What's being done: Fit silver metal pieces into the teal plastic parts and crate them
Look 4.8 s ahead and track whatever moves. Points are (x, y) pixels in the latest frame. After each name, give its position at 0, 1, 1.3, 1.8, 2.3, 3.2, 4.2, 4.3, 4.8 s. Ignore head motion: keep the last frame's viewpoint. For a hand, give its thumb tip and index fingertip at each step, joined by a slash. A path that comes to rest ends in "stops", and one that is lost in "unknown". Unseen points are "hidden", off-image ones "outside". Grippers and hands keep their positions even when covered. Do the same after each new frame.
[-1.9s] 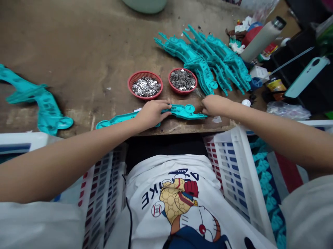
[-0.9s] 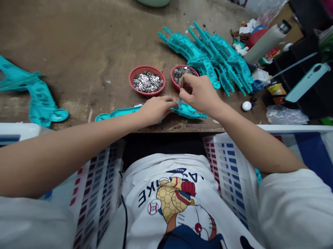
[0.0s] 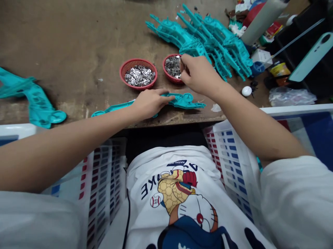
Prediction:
teal plastic part: (153, 105) (152, 105) (153, 106) (150, 104) (150, 105) (154, 110) (158, 111) stops
teal plastic part: (20, 87) (20, 87) (20, 87) (20, 87) (9, 82) (153, 97) (156, 101) stops
small screwdriver: (181, 66) hidden hidden hidden hidden hidden (197, 89) stops
left hand: (167, 103)/(174, 99) (134, 118)/(135, 99) (132, 118)/(125, 111) (85, 89)/(62, 82) (42, 76)/(20, 68) (130, 109)/(130, 88) (144, 113)/(141, 104) (144, 113)/(142, 103) (146, 111)/(144, 104)
right hand: (184, 72)/(177, 73) (177, 108)/(179, 101) (176, 111)/(177, 101) (169, 100)/(177, 91) (173, 76)/(180, 78) (179, 105)/(173, 94) (179, 76)/(178, 78) (179, 75)/(178, 78) (184, 61)/(179, 60)

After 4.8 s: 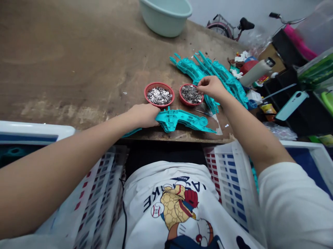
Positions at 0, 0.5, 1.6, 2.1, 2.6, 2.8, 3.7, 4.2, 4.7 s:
small silver metal piece: (197, 87) (189, 110) (191, 111) (189, 115) hidden hidden hidden hidden hidden
small silver metal piece: hidden hidden hidden hidden hidden hidden (159, 89) (163, 93) (173, 101)
left hand: (159, 125)/(157, 118) (161, 125)/(156, 118) (161, 124)/(153, 117) (158, 126)/(155, 117) (158, 127)/(157, 116) (157, 126)/(157, 116) (156, 128)/(157, 118) (154, 127)/(155, 118) (151, 128)/(157, 115)
right hand: (198, 90)/(194, 89) (190, 111)/(187, 112) (191, 117)/(188, 114) (191, 116)/(191, 116) unknown

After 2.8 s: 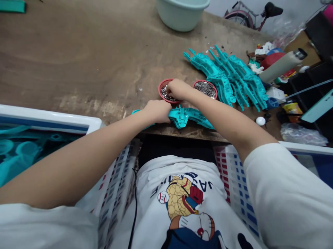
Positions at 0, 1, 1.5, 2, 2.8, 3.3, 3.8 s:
teal plastic part: (180, 124) (180, 124) (177, 124) (175, 125) (173, 124) (170, 120) (171, 121)
teal plastic part: (180, 116) (181, 116) (178, 116) (176, 116) (174, 115) stops
small silver metal piece: hidden (172, 85) (176, 89) (186, 97) hidden hidden hidden
right hand: (172, 92)/(169, 94) (174, 86)/(169, 85) (174, 91)/(175, 89) (186, 101)/(187, 100) (196, 122)/(192, 105) (196, 127)/(194, 111) (212, 111)/(209, 109)

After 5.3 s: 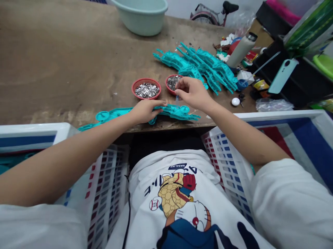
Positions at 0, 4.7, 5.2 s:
teal plastic part: (152, 112) (265, 190) hidden
small screwdriver: (178, 90) (188, 96) (188, 96)
right hand: (173, 91)/(171, 89) (257, 186)/(271, 182) (296, 127)/(285, 117)

